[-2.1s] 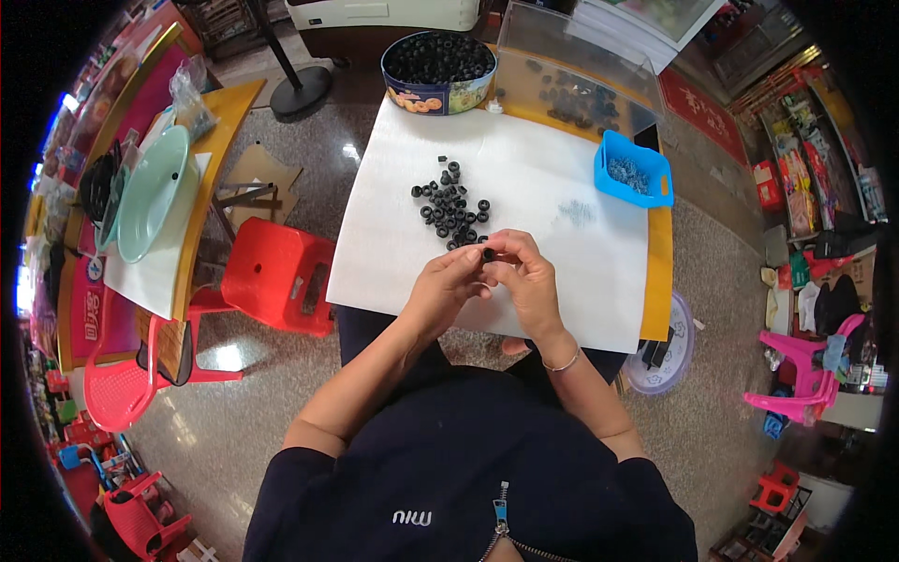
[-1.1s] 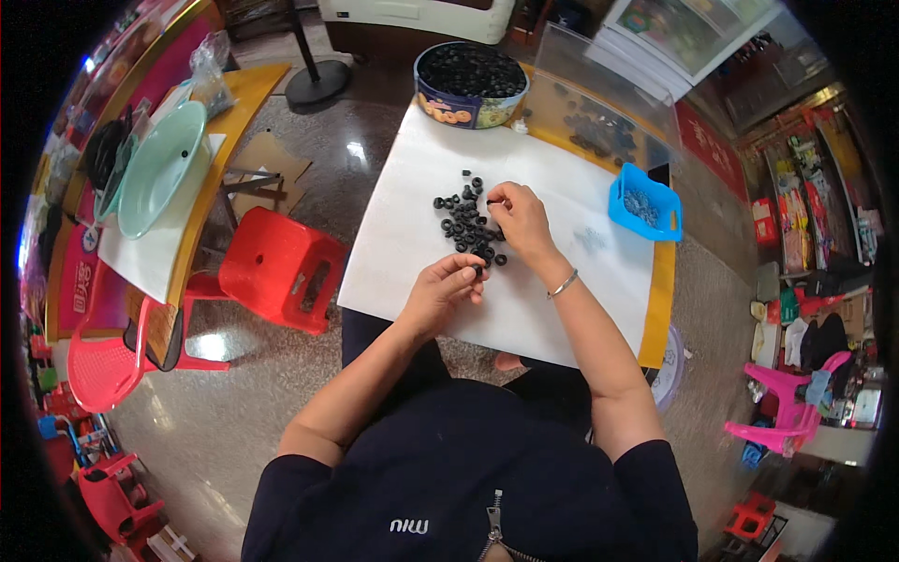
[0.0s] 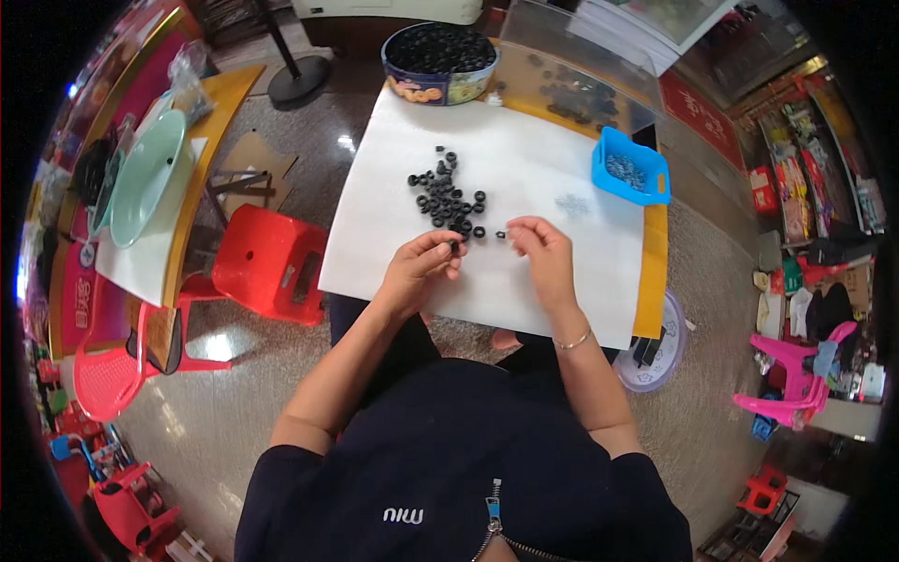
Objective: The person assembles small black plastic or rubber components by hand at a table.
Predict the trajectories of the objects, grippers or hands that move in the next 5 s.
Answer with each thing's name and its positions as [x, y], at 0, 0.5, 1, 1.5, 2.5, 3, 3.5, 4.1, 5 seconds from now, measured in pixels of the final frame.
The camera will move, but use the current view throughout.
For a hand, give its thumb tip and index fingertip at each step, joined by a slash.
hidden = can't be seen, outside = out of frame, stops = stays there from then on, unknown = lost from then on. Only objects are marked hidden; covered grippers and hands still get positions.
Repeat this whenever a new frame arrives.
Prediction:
small black wheel: [455, 246] [459, 246] [455, 245] [451, 243] [469, 254] hidden hidden hidden [603, 89]
small black hub insert: [500, 235] [501, 235] [503, 235] [504, 234] [475, 256] hidden hidden hidden hidden
left hand: [447, 244]/[459, 237] [450, 244]/[463, 237] [447, 241]/[461, 236] [443, 241]/[458, 235] [461, 252]/[472, 246] [470, 259]/[479, 255] [477, 277]/[483, 271] [491, 276]/[503, 286] [460, 225]/[471, 229]
right hand: [518, 231]/[513, 227] [472, 247]/[465, 242] [488, 234]/[485, 232] [509, 244]/[510, 234] [484, 258]/[480, 249] [485, 269]/[479, 260] [479, 283]/[479, 272] [494, 266]/[474, 266] [601, 92]/[602, 78]

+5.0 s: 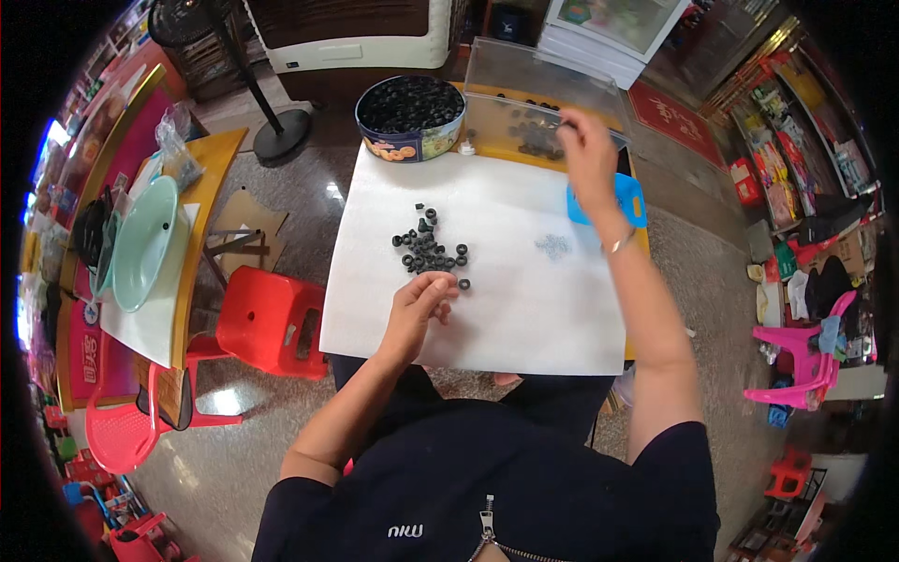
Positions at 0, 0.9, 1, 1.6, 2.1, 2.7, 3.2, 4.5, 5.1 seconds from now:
handful of black wheels: hidden hidden hidden [410, 123] [404, 113] [456, 219] [458, 230] [447, 226] [447, 226]
left hand: [445, 280]/[456, 281] [413, 137]/[410, 128] [414, 129]/[410, 120] [428, 121]/[414, 116] [420, 94]/[419, 95] [462, 226]/[466, 215] [460, 236]/[470, 218] [444, 309]/[448, 302] [492, 279]/[506, 277]
right hand: [564, 129]/[564, 114] [492, 272]/[490, 269] [489, 273]/[487, 270] [486, 280]/[485, 275] [488, 278]/[486, 273] [488, 277]/[487, 273] [493, 270]/[490, 265] [557, 220]/[553, 217] [504, 294]/[499, 275]

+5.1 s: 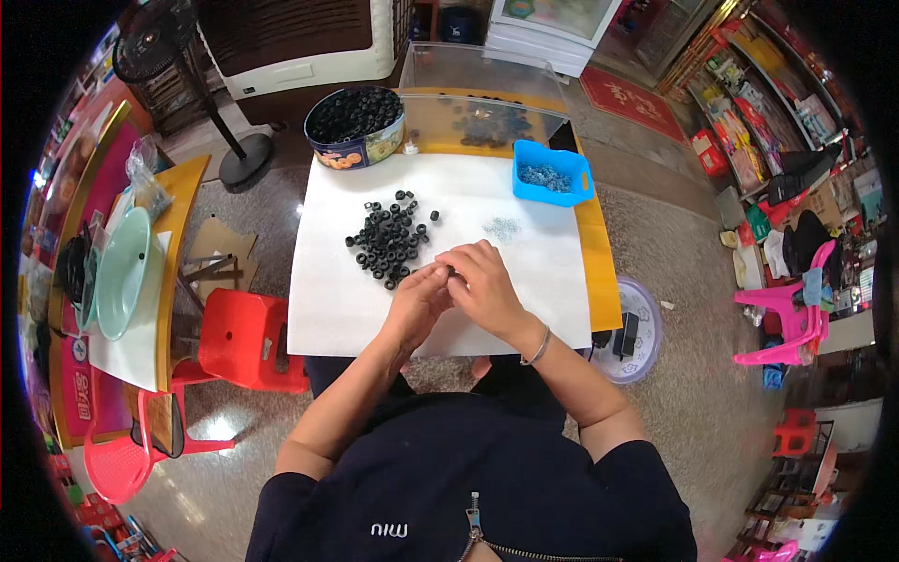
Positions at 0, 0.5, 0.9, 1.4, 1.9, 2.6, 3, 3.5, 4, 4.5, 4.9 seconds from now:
blue plastic basket: [551, 173] [549, 172] [551, 179] [546, 194] [562, 195] [533, 172] [542, 168] [558, 171] stops
small black wheel: [449, 270] [444, 297] [443, 295] [440, 295] [441, 298] [436, 297] [440, 295] [439, 295] [424, 288] [429, 297] [438, 303]
left hand: [441, 266]/[456, 264] [446, 302]/[453, 290] [433, 293]/[445, 287] [431, 293]/[445, 287] [433, 294]/[447, 289] [430, 293]/[444, 286] [432, 292]/[446, 286] [431, 292]/[444, 285] [414, 285]/[427, 278] [419, 298]/[430, 286] [428, 308]/[435, 289]
right hand: [454, 278]/[446, 260] [582, 182]/[587, 185] [582, 190]/[580, 186] [581, 196]/[593, 172] [593, 196]/[610, 179] [568, 179]/[560, 192] [568, 187]/[560, 192] [583, 191]/[580, 197] [498, 305]/[498, 295] [468, 268]/[459, 263] [457, 293]/[447, 287]

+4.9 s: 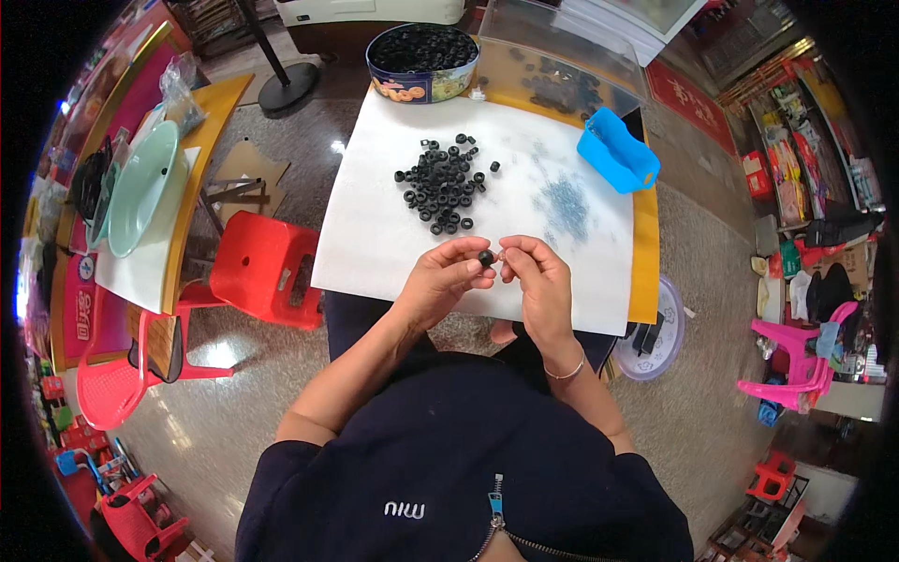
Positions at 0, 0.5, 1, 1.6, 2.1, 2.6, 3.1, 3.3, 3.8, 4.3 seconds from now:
small black wheel: [486, 259] [484, 262] [480, 262] [484, 261] [462, 250] [451, 253] [457, 258] [453, 253] [471, 250] [468, 263]
small black hub insert: hidden hidden hidden hidden hidden hidden [484, 189] [481, 201] [478, 249] hidden
left hand: [475, 261]/[485, 243] [481, 274]/[485, 253] [474, 263]/[480, 250] [476, 262]/[484, 250] [453, 251]/[461, 239] [440, 251]/[451, 241] [446, 256]/[457, 247] [445, 252]/[457, 242] [460, 249]/[469, 237] [462, 258]/[470, 251]
right hand: [511, 251]/[500, 243] [504, 259]/[497, 252] [508, 257]/[503, 248] [497, 265]/[497, 256] [523, 234]/[522, 225] [518, 198]/[522, 196] [487, 192]/[491, 185] [486, 206]/[488, 200] [489, 253]/[482, 237] [485, 268]/[476, 254]

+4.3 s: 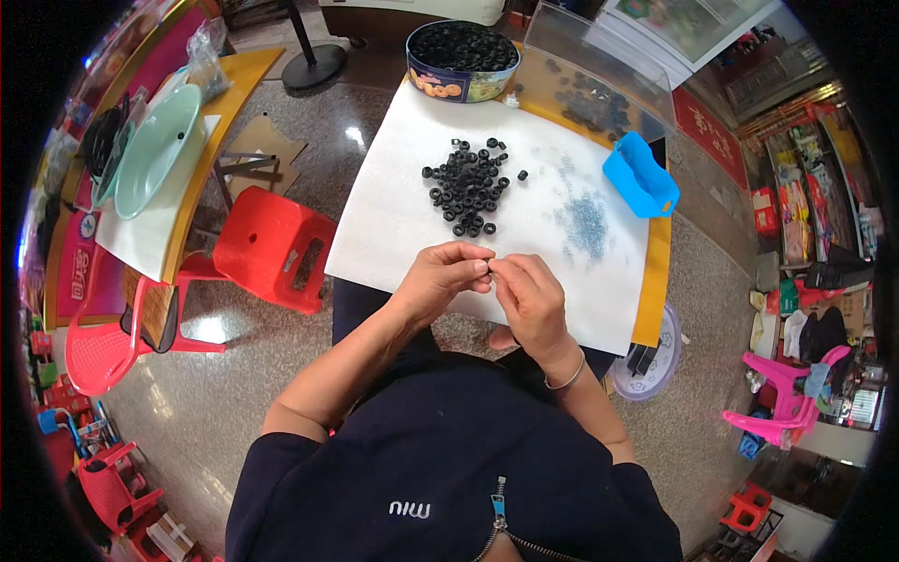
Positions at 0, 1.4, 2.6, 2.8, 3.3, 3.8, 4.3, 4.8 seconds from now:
small black wheel: [489, 268] hidden hidden hidden hidden [497, 269] [505, 278] [505, 280]
left hand: [482, 263]/[490, 257] [485, 288]/[492, 285] [495, 286]/[504, 282] [496, 290]/[504, 288] [500, 294]/[507, 286] [489, 267]/[499, 258] [495, 272]/[503, 267] [498, 273]/[503, 272]
right hand: [505, 275]/[499, 261] [499, 300]/[496, 289] [503, 299]/[497, 278] [504, 301]/[498, 281] [510, 301]/[505, 288] [514, 282]/[515, 269] [518, 287]/[519, 274] [522, 287]/[519, 275]

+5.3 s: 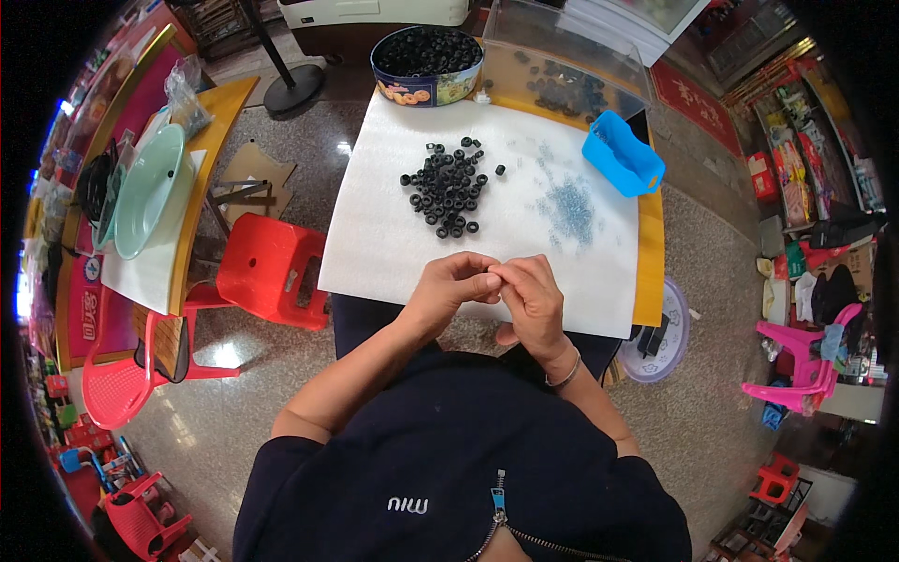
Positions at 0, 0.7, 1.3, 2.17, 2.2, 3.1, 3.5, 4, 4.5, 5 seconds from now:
left hand: [494, 275]/[496, 269] [496, 272]/[504, 264] [485, 271]/[495, 270] [480, 268]/[489, 258] [480, 269]/[489, 258] [481, 270]/[487, 256] [479, 272]/[485, 258] [482, 267]/[490, 265] [495, 272]/[504, 267] [481, 258]/[488, 252]
right hand: [505, 281]/[498, 266] [504, 271]/[492, 249] [499, 281]/[489, 262] [503, 275]/[502, 263] [504, 274]/[503, 263] [502, 272]/[507, 266] [497, 277]/[500, 267] [489, 283]/[494, 276] [488, 265]/[486, 244] [490, 264]/[487, 247]

